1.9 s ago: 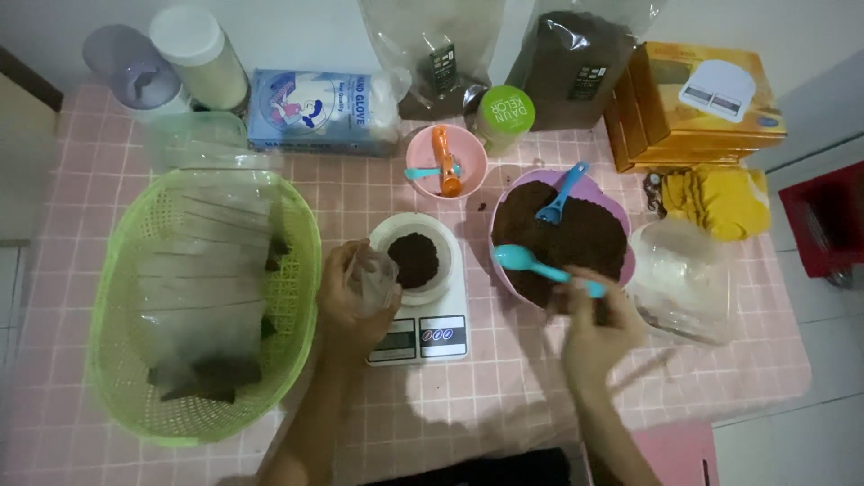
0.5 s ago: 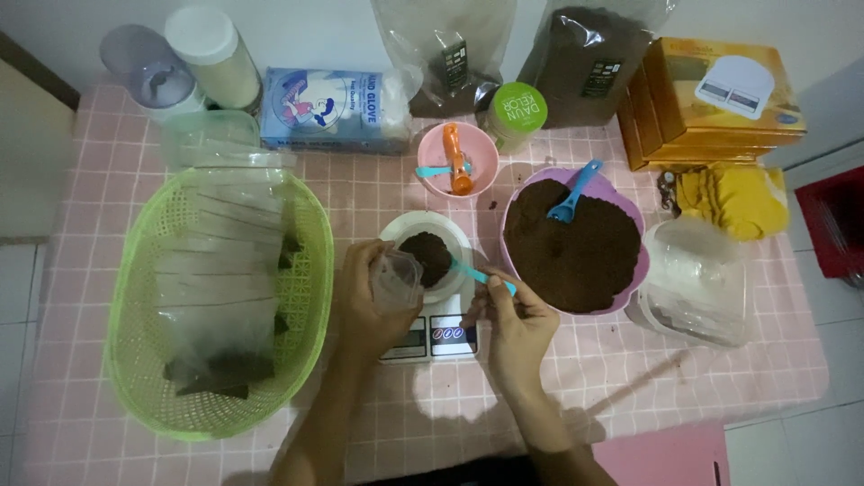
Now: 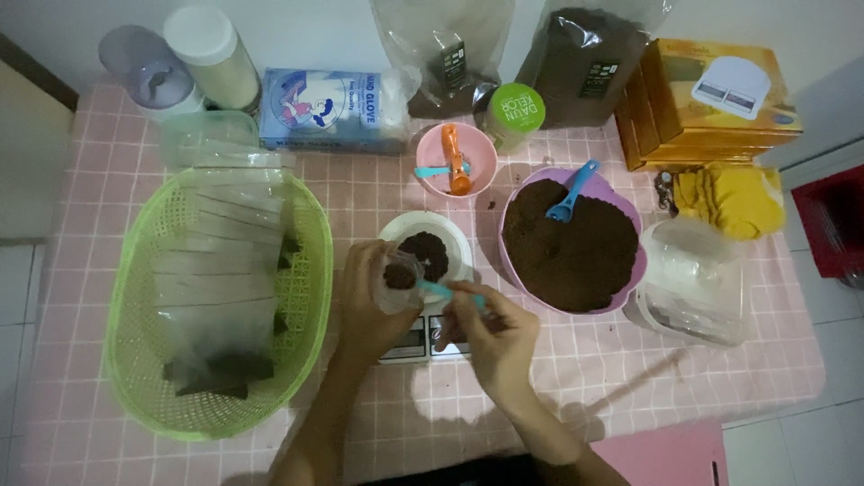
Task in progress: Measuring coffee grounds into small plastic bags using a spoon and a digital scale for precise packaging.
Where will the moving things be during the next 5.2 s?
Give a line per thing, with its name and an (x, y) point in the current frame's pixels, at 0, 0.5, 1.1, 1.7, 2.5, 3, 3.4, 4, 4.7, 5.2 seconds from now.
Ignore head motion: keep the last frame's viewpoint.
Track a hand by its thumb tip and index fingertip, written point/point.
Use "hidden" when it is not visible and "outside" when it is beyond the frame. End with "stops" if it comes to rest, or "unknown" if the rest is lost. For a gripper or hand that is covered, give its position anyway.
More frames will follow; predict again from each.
turquoise plastic spoon: (435, 289) (469, 265) (450, 261) (467, 280) (451, 279) (474, 275) (451, 287) (479, 283) (448, 272) (450, 263)
left hand: (420, 294)/(393, 247) (419, 280)/(390, 241) (422, 282)/(402, 247) (421, 284)/(402, 247) (404, 295)/(397, 250) (420, 291)/(395, 246) (422, 291)/(394, 249) (409, 278)/(390, 246) stops
right hand: (456, 299)/(445, 289) (483, 279)/(479, 269) (468, 277)/(456, 272) (473, 289)/(466, 280) (468, 282)/(461, 275) (496, 281)/(484, 281) (476, 294)/(463, 291) (503, 297)/(490, 288) (469, 295)/(452, 288) (475, 286)/(457, 282)

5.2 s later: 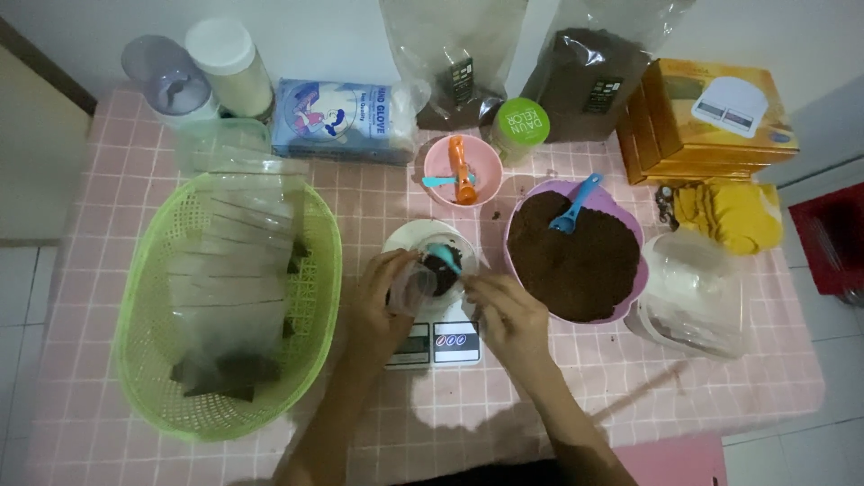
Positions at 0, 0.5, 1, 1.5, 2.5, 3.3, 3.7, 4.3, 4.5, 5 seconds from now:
turquoise plastic spoon: (456, 269) (444, 288) (461, 268) (456, 281) (452, 285) (480, 288) (452, 301) (447, 299) (487, 285) (456, 282)
right hand: (481, 291)/(463, 287) (470, 302)/(450, 299) (484, 291)/(467, 288) (465, 308)/(463, 301) (466, 292)/(457, 283) (503, 301)/(491, 285) (479, 311)/(461, 304) (459, 319)/(459, 305) (496, 298)/(493, 286) (477, 312)/(467, 303)

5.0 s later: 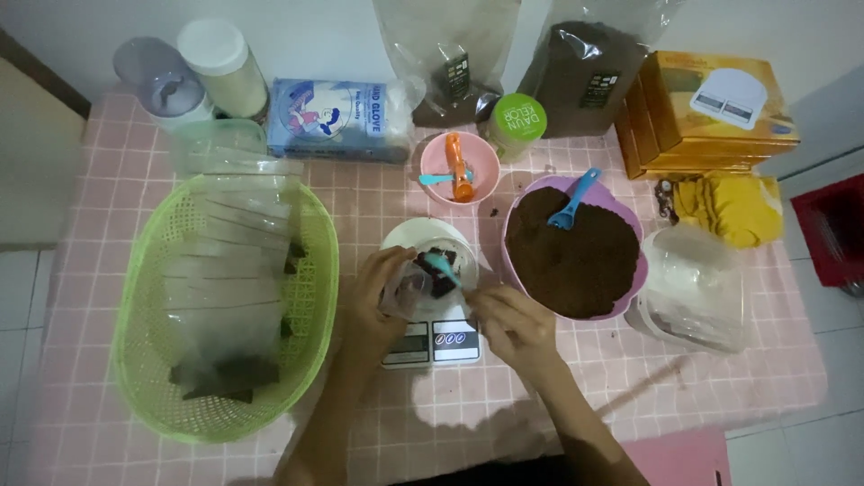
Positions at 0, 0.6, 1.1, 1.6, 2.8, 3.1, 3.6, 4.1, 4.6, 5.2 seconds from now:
turquoise plastic spoon: (454, 279) (448, 286) (465, 276) (450, 289) (447, 296) (411, 300) (623, 279) (632, 279) stops
small clear zip bag: (406, 290) (409, 289) (409, 285) (412, 288) (403, 286) (400, 284) (405, 283) (440, 281) (514, 245) (514, 243)
clear plastic weighing cup: (441, 269) (440, 266) (436, 261) (433, 253) (434, 259) (436, 259) (449, 268) (491, 258) (573, 230) (572, 226)
left hand: (405, 287)/(411, 250) (388, 303)/(411, 248) (399, 284)/(406, 247) (406, 283)/(407, 248) (414, 278)/(407, 249) (413, 284)/(403, 251) (426, 279)/(407, 251) (464, 282)/(448, 244) (543, 243)/(534, 213) (541, 243)/(526, 212)
right hand: (475, 309)/(464, 300) (469, 313)/(458, 305) (472, 299)/(467, 289) (464, 301)/(458, 290) (469, 307)/(457, 299) (424, 310)/(409, 304) (640, 271)/(633, 272) (643, 267)/(667, 251) (598, 285)/(651, 227) (592, 280)/(657, 212)

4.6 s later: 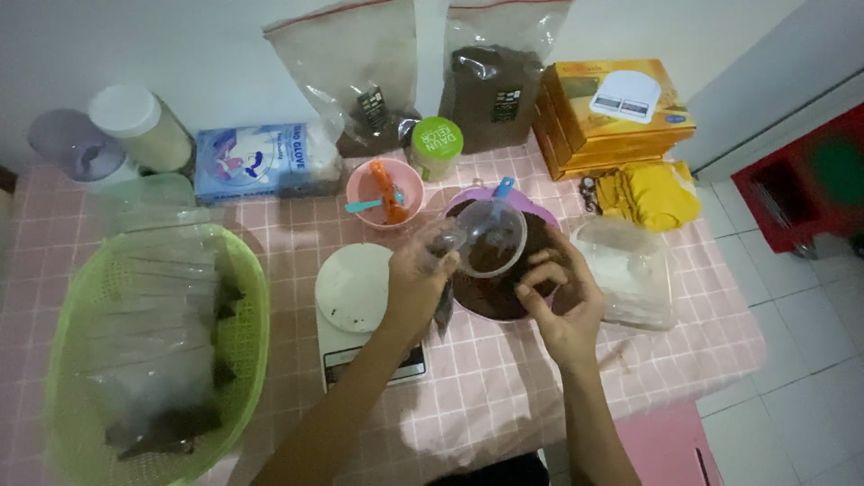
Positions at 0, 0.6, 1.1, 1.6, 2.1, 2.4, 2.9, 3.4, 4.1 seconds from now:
small clear zip bag: (439, 259) (441, 257) (456, 258) (472, 246) (470, 245) (471, 243) (438, 238) (304, 298) (320, 293)
clear plastic weighing cup: (489, 238) (491, 233) (515, 244) (538, 229) (491, 238) (490, 237) (474, 204) (352, 289) (343, 298)
left hand: (464, 253)/(453, 227) (465, 253)/(448, 226) (484, 258)/(464, 220) (486, 246)/(480, 226) (501, 259)/(467, 204) (498, 246)/(470, 211) (475, 244)/(433, 201) (337, 276)/(282, 240) (379, 278)/(257, 219)
right hand: (514, 286)/(551, 226) (507, 282)/(550, 212) (484, 296)/(531, 195) (535, 284)/(524, 164) (517, 267)/(474, 203) (523, 246)/(469, 207) (482, 264)/(477, 152) (358, 306)/(397, 234) (378, 316)/(371, 261)

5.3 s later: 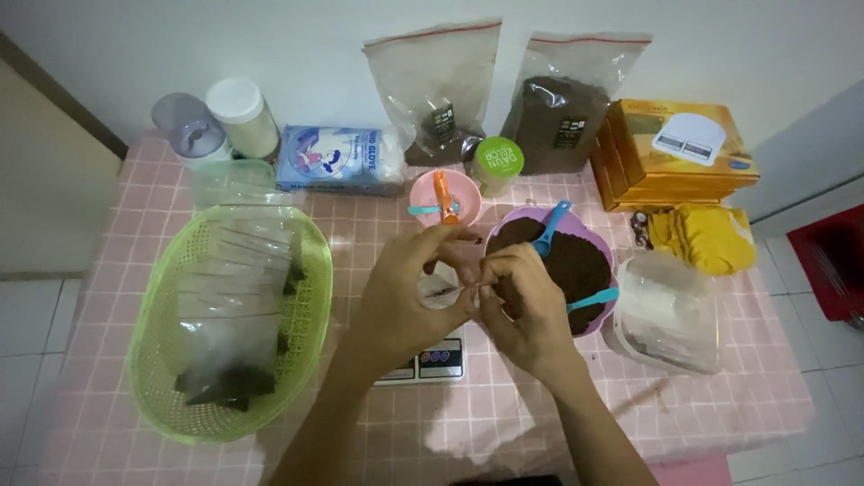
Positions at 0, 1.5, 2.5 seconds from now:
small clear zip bag: (443, 288) (482, 294) (482, 311)
left hand: (484, 293)/(481, 241) (487, 297)/(496, 257) (469, 300)/(477, 269)
right hand: (482, 282)/(481, 288) (494, 287)/(495, 292) (496, 296)/(498, 297)

